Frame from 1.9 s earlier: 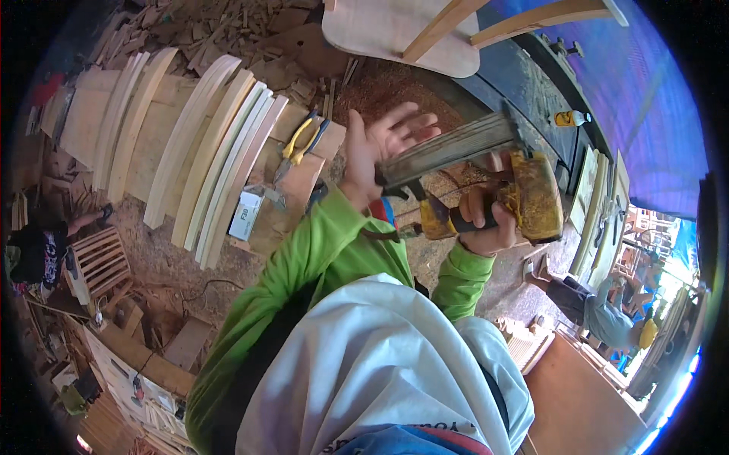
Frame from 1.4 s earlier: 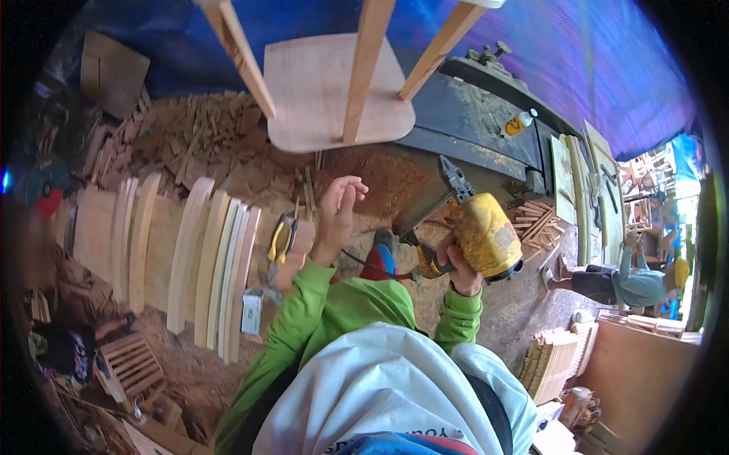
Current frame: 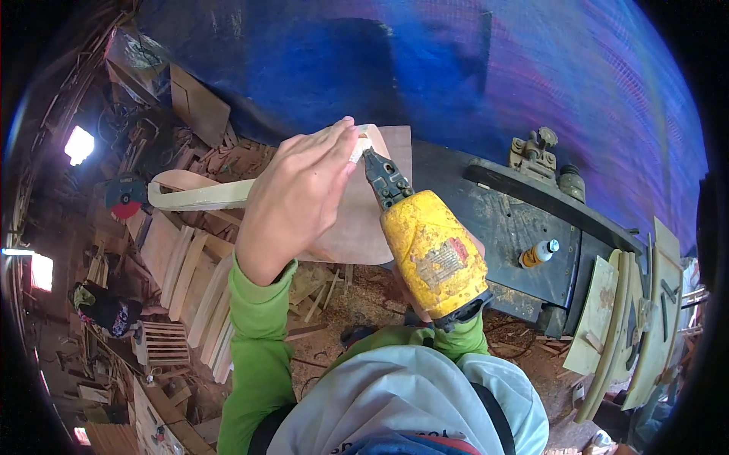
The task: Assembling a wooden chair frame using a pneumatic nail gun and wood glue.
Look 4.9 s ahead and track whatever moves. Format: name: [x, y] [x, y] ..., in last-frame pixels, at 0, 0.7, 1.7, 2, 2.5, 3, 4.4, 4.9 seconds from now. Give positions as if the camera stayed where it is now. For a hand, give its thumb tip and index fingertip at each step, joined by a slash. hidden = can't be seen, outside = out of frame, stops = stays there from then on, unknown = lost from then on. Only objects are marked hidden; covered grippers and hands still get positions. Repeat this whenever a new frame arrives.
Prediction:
yellow pneumatic nail gun: [431, 248] [427, 219] [449, 233] [445, 235] [452, 232] [465, 241] [490, 249] [407, 285]
wooden chair frame: [355, 210] [346, 219] [338, 223] [331, 227] [310, 239] [311, 247] [313, 237] [303, 204]
left hand: [342, 161]/[357, 125] [356, 162]/[350, 131] [355, 159]/[359, 134] [358, 158]/[359, 134] [367, 154]/[366, 130] [367, 155]/[364, 129] [318, 178]/[290, 143] [152, 161]/[183, 150]
right hand: [417, 246]/[421, 215] [414, 251]/[421, 218] [413, 269]/[438, 224] [413, 265]/[435, 226] [415, 262]/[440, 221] [429, 264]/[444, 238] [462, 274]/[473, 255] [380, 315]/[393, 281]

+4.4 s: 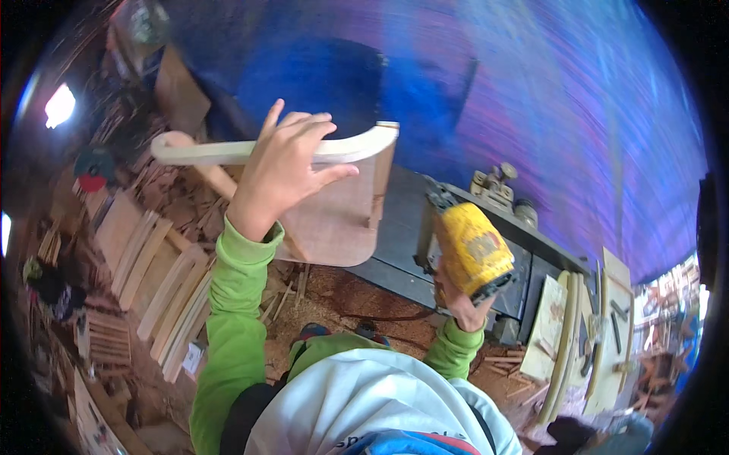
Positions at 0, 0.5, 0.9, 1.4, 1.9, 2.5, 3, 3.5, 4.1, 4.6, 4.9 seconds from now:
yellow pneumatic nail gun: [467, 247] [323, 272] [235, 248] [334, 235] [296, 276] [297, 268] [298, 269] [288, 265] [246, 255] [284, 258] [276, 263]
wooden chair frame: [330, 210] [312, 197] [315, 202] [320, 210] [315, 223] [317, 229] [312, 232] [310, 230] [311, 226] [310, 226] [309, 220]
left hand: [342, 163]/[322, 128] [157, 120]/[192, 117] [170, 128]/[184, 141] [266, 169]/[275, 162] [290, 181]/[296, 157] [292, 186]/[300, 178] [292, 185]/[296, 181] [293, 183]/[296, 182] [253, 187]/[299, 182] [237, 194]/[300, 181] [231, 182]/[302, 177]
right hand: [441, 268]/[452, 251] [362, 305]/[376, 275] [318, 287]/[321, 259] [378, 241]/[401, 222] [374, 295]/[394, 265] [370, 294]/[392, 264] [360, 309]/[370, 271] [356, 296]/[360, 264] [354, 288]/[360, 265] [350, 300]/[358, 269] [364, 291]/[363, 266]

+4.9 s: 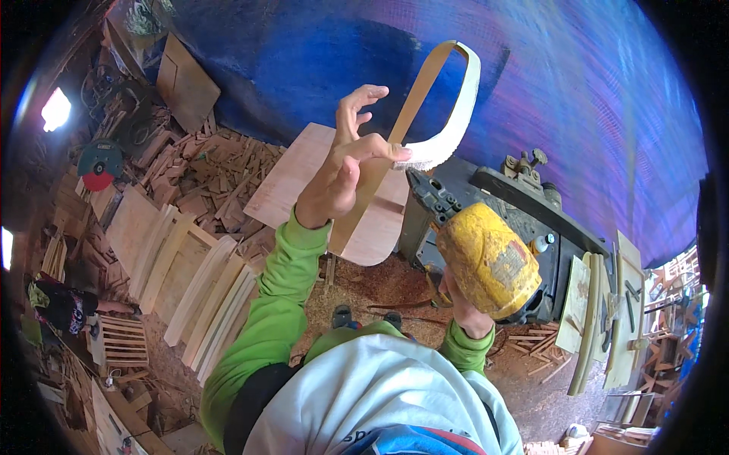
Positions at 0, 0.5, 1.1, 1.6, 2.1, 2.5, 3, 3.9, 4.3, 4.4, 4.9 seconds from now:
yellow pneumatic nail gun: [482, 254] [487, 250] [482, 256] [503, 259] [475, 232] [455, 221] [454, 213] [462, 221] stops
wooden chair frame: [367, 205] [369, 198] [373, 200] [376, 195] [353, 168] [332, 162] stops
left hand: [348, 163]/[407, 160] [343, 159]/[366, 173] [354, 162]/[364, 176] [378, 179]/[358, 160] [321, 140]/[302, 134] [237, 141]/[230, 136] [340, 336]/[339, 337] [225, 361]/[233, 370] [216, 361]/[208, 357] [215, 351]/[205, 346] [207, 319]/[197, 312]
right hand: [446, 274]/[451, 249] [445, 270]/[452, 249] [450, 274]/[460, 255] [473, 273]/[484, 248] [473, 245]/[482, 228] [453, 230]/[466, 221] [442, 229]/[453, 214] [307, 288]/[311, 279] [292, 295]/[293, 286] [288, 291]/[289, 282] [316, 282]/[322, 274]

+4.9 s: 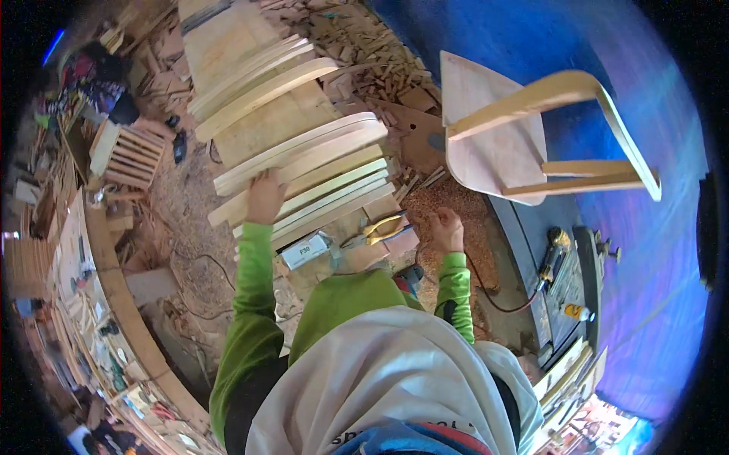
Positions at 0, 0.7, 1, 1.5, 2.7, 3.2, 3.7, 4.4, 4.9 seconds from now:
wooden chair frame: [515, 136] [515, 136] [521, 133] [520, 163] [500, 160] [502, 167] [502, 163] [505, 163] [516, 174]
curved wooden slat: [303, 162] [482, 87] [489, 103] [435, 163] [489, 136] [557, 167] [570, 173] [569, 177] [570, 185]
left hand: [286, 184]/[277, 170] [480, 155]/[482, 159] [509, 191]/[497, 176] [490, 209]/[481, 190] [507, 179]/[499, 170] [578, 182]/[567, 130] [599, 180]/[596, 141] [600, 188]/[598, 171] [598, 196]/[594, 189]
right hand: [430, 216]/[437, 211] [491, 214]/[498, 211] [515, 169]/[518, 170] [511, 196]/[515, 198] [449, 200]/[453, 189] [446, 203]/[451, 192] [446, 200]/[452, 188] stops

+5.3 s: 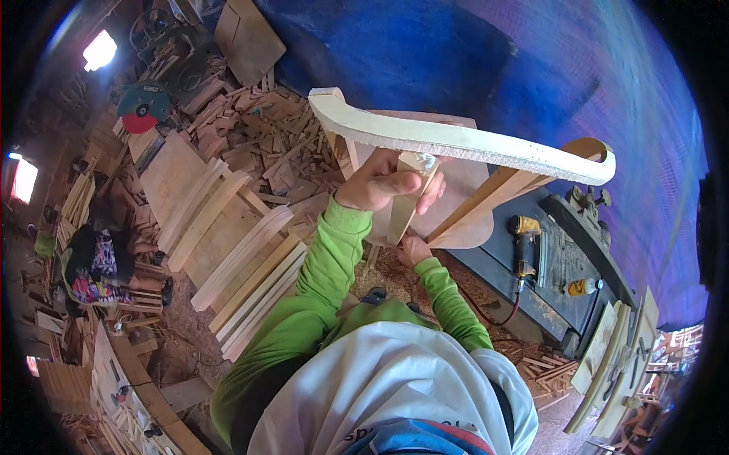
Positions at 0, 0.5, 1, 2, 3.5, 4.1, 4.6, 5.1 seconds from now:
wooden chair frame: [450, 188] [450, 184] [444, 185] [444, 189] [441, 189] [439, 190] [434, 185] [424, 177]
left hand: [418, 183]/[459, 159] [411, 171]/[455, 143] [432, 172]/[445, 124] [440, 155]/[438, 142] [438, 157]/[435, 139] [434, 153]/[435, 136] [406, 144]/[406, 132] [397, 143]/[398, 125]

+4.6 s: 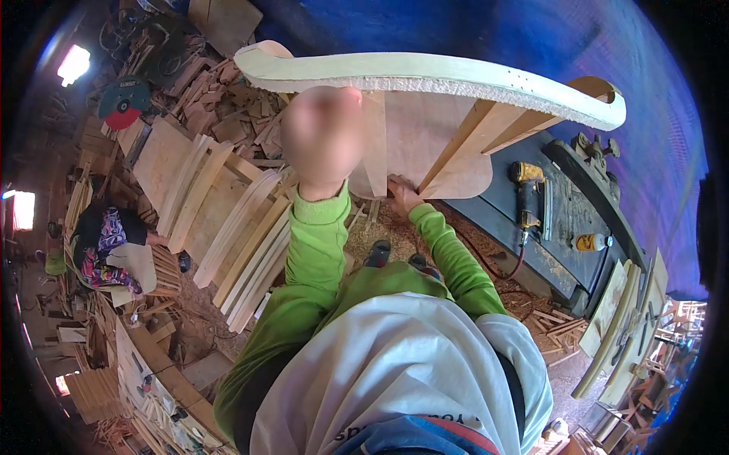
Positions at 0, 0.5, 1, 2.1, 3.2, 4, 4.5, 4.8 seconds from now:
yellow pneumatic nail gun: [529, 190] [529, 190] [529, 190] [531, 193] [601, 15] outside stops
wooden chair frame: [424, 132] [412, 125] [414, 124] [447, 110] [380, 89] [368, 90] [371, 89] [376, 94]
curved wooden slat: [371, 141] [373, 144] [384, 141] [412, 117] [394, 105] stops
left hand: [349, 89]/[353, 76] [339, 90]/[342, 70] [348, 91]/[352, 56] [425, 43]/[430, 41] [353, 94]/[353, 82] [336, 11]/[346, 16] [334, 12]/[345, 16] [332, 7]/[347, 14]
right hand: [387, 202]/[378, 181] [384, 201]/[380, 182] [384, 198]/[381, 182] [524, 206]/[534, 208] [627, 58]/[619, 33] outside outside outside

